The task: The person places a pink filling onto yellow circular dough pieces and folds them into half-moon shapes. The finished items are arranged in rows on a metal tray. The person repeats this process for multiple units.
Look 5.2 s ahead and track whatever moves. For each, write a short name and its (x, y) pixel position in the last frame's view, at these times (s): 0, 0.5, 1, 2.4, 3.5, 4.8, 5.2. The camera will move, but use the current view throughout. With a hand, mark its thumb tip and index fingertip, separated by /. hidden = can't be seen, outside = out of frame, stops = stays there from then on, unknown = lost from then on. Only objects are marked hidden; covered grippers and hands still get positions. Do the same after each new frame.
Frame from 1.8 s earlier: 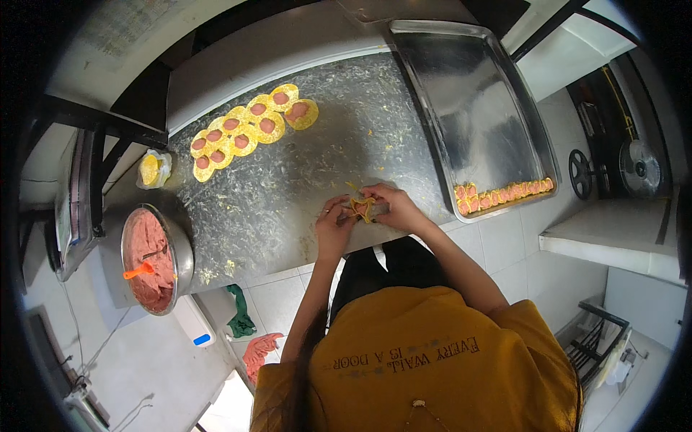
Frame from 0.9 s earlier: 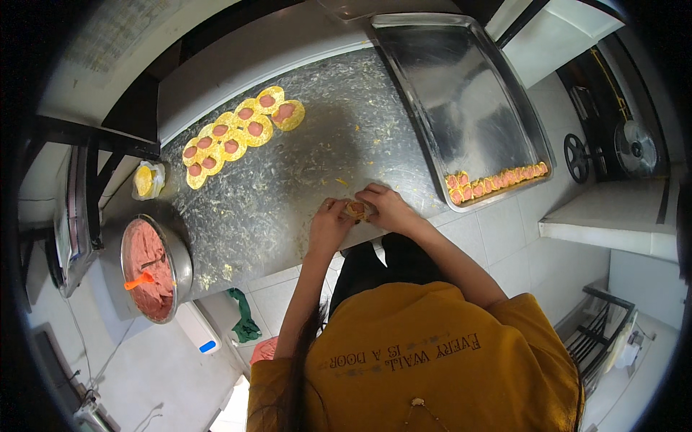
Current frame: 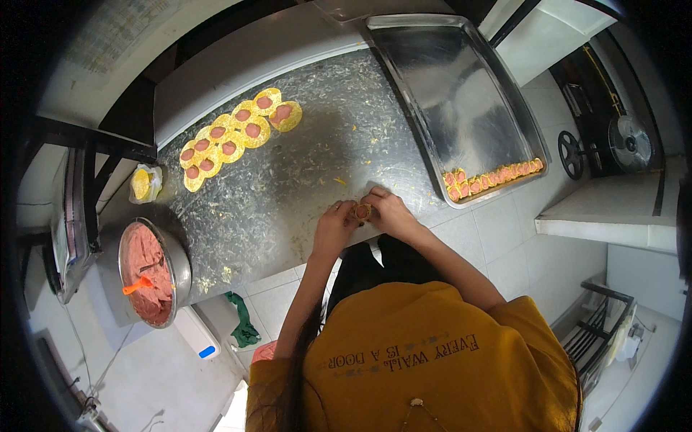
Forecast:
yellow dumpling wrapper with pink filling: (363, 212) (364, 208) (363, 204) (462, 171) (461, 174) (468, 174) (468, 174)
yellow dumpling wrapper with pink filling: (284, 116) (284, 116) (284, 116) (288, 119) (299, 138) (312, 195) (313, 192)
left hand: (359, 219)/(353, 208) (363, 215)/(358, 201) (357, 214)/(352, 200) (280, 136)/(272, 142) (282, 149)/(274, 149) (304, 203)/(299, 189) (304, 197)/(302, 195)
right hand: (373, 216)/(362, 198) (372, 211)/(362, 196) (371, 204)/(368, 194) (468, 179)/(456, 169) (463, 175)/(453, 168) (313, 180)/(303, 177) (332, 182)/(316, 176)

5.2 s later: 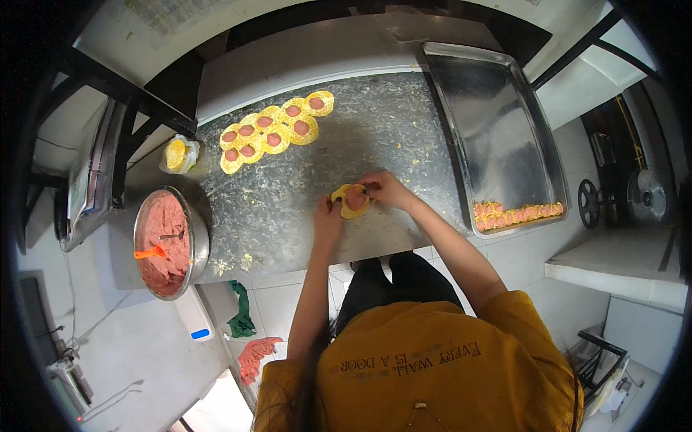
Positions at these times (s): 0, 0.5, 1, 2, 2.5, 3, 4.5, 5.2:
yellow dumpling wrapper with pink filling: (353, 199) (356, 193) (361, 195) (369, 197) (371, 213) (373, 214) (384, 225) (385, 224)
left hand: (339, 202)/(336, 200) (345, 200)/(346, 191) (350, 201)/(349, 192) (358, 207)/(354, 195) (365, 218)/(364, 207) (363, 221)/(358, 209) (380, 233)/(375, 222) (377, 231)/(373, 224)
right hand: (368, 193)/(354, 184) (380, 196)/(364, 185) (374, 194)/(366, 184) (385, 203)/(378, 189) (383, 221)/(371, 193) (385, 227)/(370, 215) (391, 229)/(387, 218) (393, 227)/(389, 217)

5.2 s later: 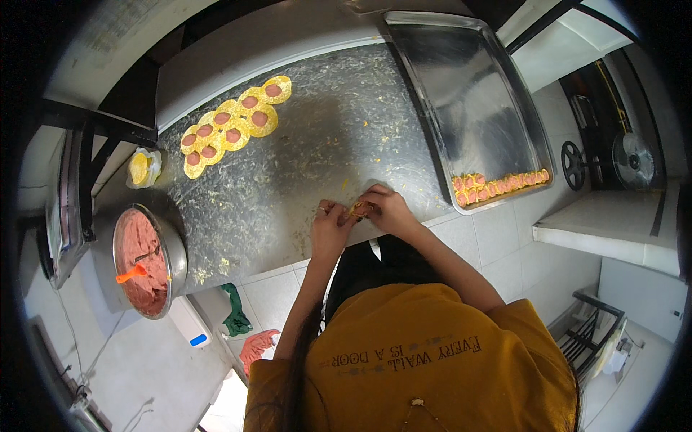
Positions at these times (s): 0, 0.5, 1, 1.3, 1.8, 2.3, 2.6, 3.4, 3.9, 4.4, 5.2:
yellow dumpling wrapper with pink filling: (359, 208) (358, 207) (356, 205) (356, 210) (359, 208) (362, 209) (362, 208) (367, 209) (370, 203) (372, 201) (499, 159)
left hand: (352, 216)/(346, 210) (350, 215)/(346, 209) (354, 215)/(349, 201) (356, 217)/(349, 205) (354, 216)/(348, 205) (358, 220)/(352, 209) (353, 218)/(349, 202) (362, 216)/(358, 203) (366, 213)/(360, 199) (369, 209)/(363, 199) (187, 176)/(183, 185)
right hand: (368, 210)/(362, 201) (366, 209)/(360, 199) (368, 208)/(359, 196) (362, 214)/(355, 202) (368, 210)/(360, 203) (369, 209)/(363, 199) (375, 206)/(368, 195) (374, 211)/(367, 199) (377, 209)/(374, 197) (377, 204)/(371, 189) (498, 168)/(496, 154)

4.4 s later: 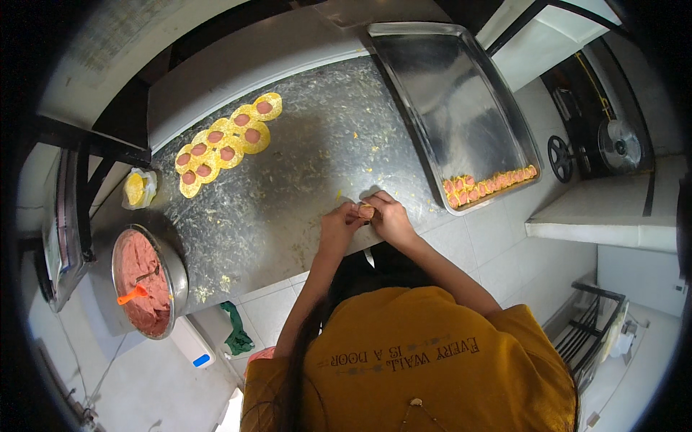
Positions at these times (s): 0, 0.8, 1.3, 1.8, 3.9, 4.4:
yellow dumpling wrapper with pink filling: (365, 211) (486, 160) (465, 175) (465, 177) (477, 178) (477, 178)
yellow dumpling wrapper with pink filling: (189, 181) (186, 184) (204, 206) (214, 213) (338, 212) (340, 206)
left hand: (363, 218)/(357, 209) (182, 196)/(179, 205) (200, 222)/(197, 226) (209, 226)/(206, 229) (320, 226)/(318, 211) (332, 214)/(327, 202)
right hand: (371, 213)/(364, 198) (485, 168)/(482, 155) (468, 180)/(460, 173) (469, 177)/(459, 172) (355, 202)/(350, 194) (351, 204)/(345, 191)

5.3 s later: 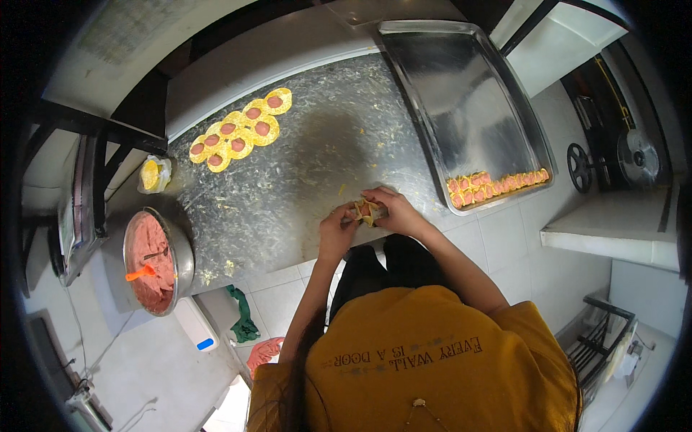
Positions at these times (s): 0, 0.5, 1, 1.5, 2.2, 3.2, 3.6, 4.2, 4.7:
yellow dumpling wrapper with pink filling: (365, 211) (367, 211) (368, 212) (367, 206) (369, 204) (364, 204) (433, 170) (487, 171) (489, 174)
yellow dumpling wrapper with pink filling: (217, 161) (217, 161) (217, 161) (217, 161) (217, 161) (217, 161) (216, 165) (225, 175) (236, 178)
left hand: (355, 221)/(353, 212) (365, 220)/(360, 209) (365, 219)/(357, 208) (363, 216)/(357, 205) (362, 213)/(361, 198) (321, 206)/(317, 200) (220, 174)/(215, 181) (225, 181)/(220, 193) (235, 188)/(230, 194)
right hand: (376, 216)/(365, 196) (379, 213)/(369, 203) (378, 213)/(370, 203) (375, 212)/(366, 201) (380, 207)/(371, 193) (375, 214)/(365, 194) (440, 180)/(436, 165) (494, 178)/(483, 171) (491, 178)/(480, 172)

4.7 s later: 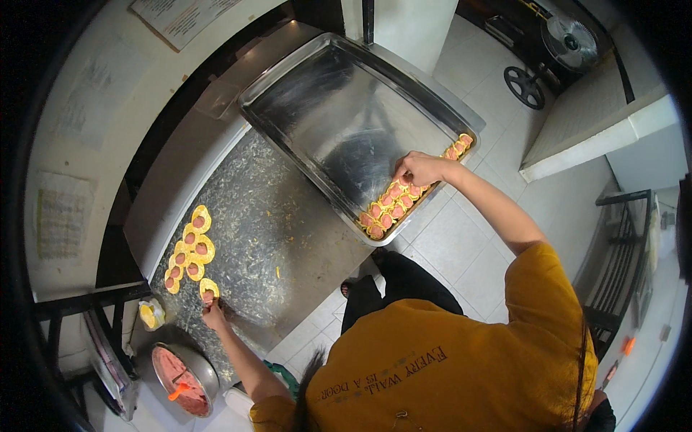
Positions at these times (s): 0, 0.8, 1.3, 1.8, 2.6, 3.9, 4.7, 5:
yellow dumpling wrapper with pink filling: (209, 292) (220, 289) (301, 274) (294, 277) (301, 283) (306, 282) (311, 277) (315, 265)
left hand: (213, 299)/(213, 304) (215, 295)/(214, 285) (294, 280)/(290, 268) (299, 277)/(296, 266) (308, 285)/(302, 281) (317, 277)/(306, 272) (322, 270)/(318, 263) (322, 258)/(319, 250)
right hand: (411, 179)/(398, 180) (350, 202)/(335, 194) (317, 260)/(313, 253) (317, 266)/(310, 260) (326, 275)/(311, 266) (328, 271)/(313, 265) (323, 264)/(315, 261) (323, 256)/(312, 252)

